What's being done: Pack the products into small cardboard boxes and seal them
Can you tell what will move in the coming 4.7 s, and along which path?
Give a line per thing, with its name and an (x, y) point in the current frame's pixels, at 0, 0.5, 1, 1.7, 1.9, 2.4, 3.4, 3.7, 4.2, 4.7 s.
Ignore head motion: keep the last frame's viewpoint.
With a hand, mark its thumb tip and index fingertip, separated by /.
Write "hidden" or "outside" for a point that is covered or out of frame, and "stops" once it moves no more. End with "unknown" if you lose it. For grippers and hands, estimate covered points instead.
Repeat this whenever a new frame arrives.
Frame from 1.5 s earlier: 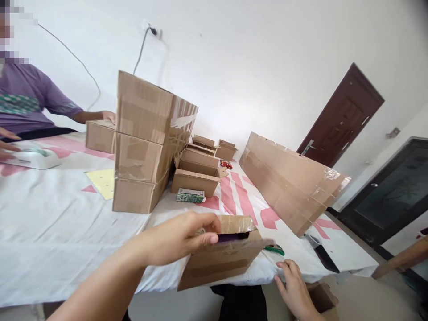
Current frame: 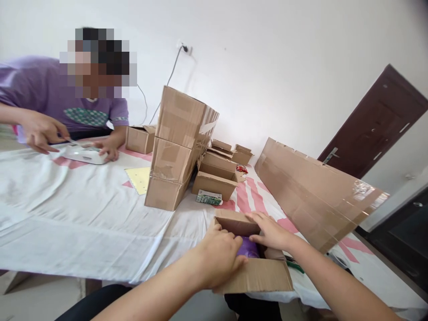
small cardboard box with yellowish tape: (247, 254) (243, 252) (245, 252) (246, 249) (246, 250) (238, 242) (236, 242) (238, 239) (237, 244) (237, 240)
purple tissue pack: (247, 249) (247, 249) (247, 249) (247, 249) (247, 249) (247, 249) (247, 249) (247, 249) (233, 237) (231, 233)
left hand: (248, 259)/(237, 254) (236, 245)/(227, 250) (238, 242)/(230, 238) (219, 241)/(221, 249) (219, 242)/(222, 248) (211, 227)/(219, 213) (205, 215)/(211, 213) (221, 218)/(216, 211) (224, 229)/(224, 215) (219, 211)/(213, 201)
right hand: (251, 237)/(245, 216) (256, 252)/(258, 252) (260, 255)/(266, 250) (284, 244)/(282, 240) (278, 241)/(277, 239) (258, 233)/(256, 216) (255, 230)/(255, 214) (254, 232)/(252, 216) (244, 245)/(237, 238) unknown

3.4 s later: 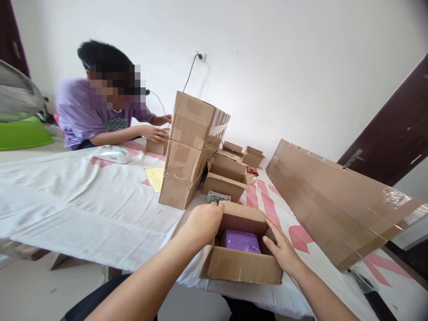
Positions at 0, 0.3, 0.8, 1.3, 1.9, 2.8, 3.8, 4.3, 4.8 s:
small cardboard box with yellowish tape: (243, 247) (245, 244) (244, 249) (244, 244) (242, 243) (238, 233) (220, 208) (225, 206) (232, 204)
purple tissue pack: (242, 243) (242, 243) (240, 242) (238, 237) (236, 232) (241, 215) (258, 236) (233, 243) (241, 233)
left hand: (213, 217)/(219, 215) (228, 220)/(223, 212) (231, 232)/(232, 218) (227, 214)/(222, 202) (227, 211)/(227, 199) (217, 202)/(222, 191) (219, 223)/(227, 207) (220, 217)/(226, 205) (226, 216)/(233, 197)
right hand: (264, 236)/(264, 219) (263, 237)/(261, 220) (252, 251)/(245, 242) unknown

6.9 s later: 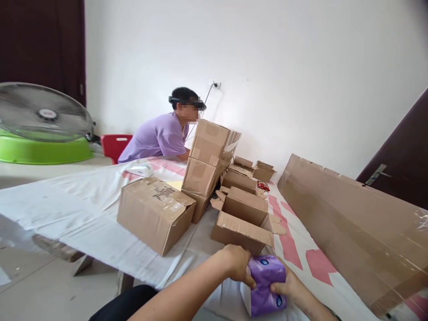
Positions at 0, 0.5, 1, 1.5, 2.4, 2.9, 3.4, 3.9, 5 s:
purple tissue pack: (265, 284) (234, 252) (223, 242) (231, 239) (234, 235) (234, 231) (233, 227) (233, 223) (234, 202)
left hand: (255, 294)/(248, 262) (219, 257)/(228, 228) (208, 244)/(215, 226) (218, 238)/(226, 217) (229, 236)/(227, 214) (228, 235)/(227, 212) (235, 254)/(233, 242) (234, 236)/(232, 233) (238, 227)/(237, 215)
right hand: (273, 289)/(263, 258) (237, 255)/(248, 234) (238, 261)/(248, 237) (242, 250)/(250, 239) (246, 247)/(246, 249) (249, 247)/(248, 249) (246, 249)/(247, 251) (245, 251)/(245, 254) unknown

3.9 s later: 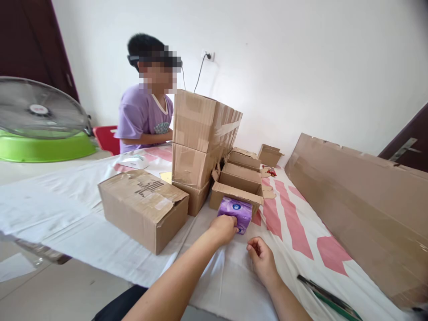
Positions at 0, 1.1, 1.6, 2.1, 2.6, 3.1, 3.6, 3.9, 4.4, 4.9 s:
purple tissue pack: (235, 215) (235, 191) stops
small cardboard box with black markings: (143, 209) (143, 209) (143, 210) (185, 236) (247, 257) (247, 259) (248, 258) (247, 259) (247, 253) (248, 252)
green-handled knife: (328, 297) (328, 297) (328, 297) (328, 297) (328, 297) (322, 295) (292, 232) (244, 229) (306, 244) (315, 253)
left hand: (236, 229)/(235, 226) (238, 223)/(237, 207) (258, 250)/(253, 231) (239, 225)/(241, 222) (227, 237)/(232, 230) (228, 226)/(231, 222) (225, 230)/(231, 208) (225, 231)/(232, 212) stops

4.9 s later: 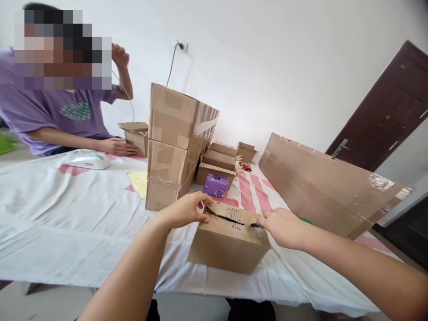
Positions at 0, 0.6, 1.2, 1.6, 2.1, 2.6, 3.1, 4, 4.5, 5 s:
green-handled knife: (280, 225) (293, 226) (283, 251) (287, 255) stops
left hand: (208, 219)/(213, 205) (207, 218)/(207, 206) (208, 216)/(213, 211) (249, 226)/(245, 216) (252, 225)/(248, 224) stops
right hand: (275, 228)/(261, 225) (283, 230)/(273, 231) (281, 248)/(269, 243) (273, 228)/(268, 227) (264, 231)/(262, 237) (270, 234)/(268, 237) (270, 229)/(266, 234) (268, 226)/(263, 228) (267, 228)/(263, 232) (273, 219)/(269, 224)

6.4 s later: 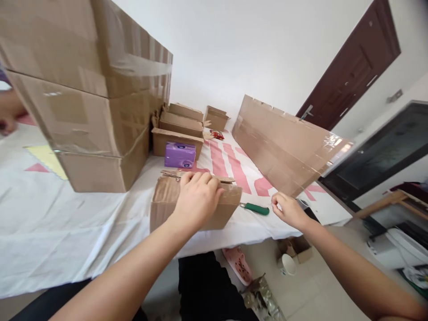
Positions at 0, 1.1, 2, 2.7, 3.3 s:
left hand: (221, 187)/(216, 188) (211, 214)/(215, 210) (214, 209)/(212, 201) (215, 207)/(211, 201) (215, 210)/(216, 205)
right hand: (276, 204)/(274, 206) (266, 211)/(268, 215) (229, 192)/(224, 190) (226, 194)/(223, 188) (227, 194)/(226, 191)

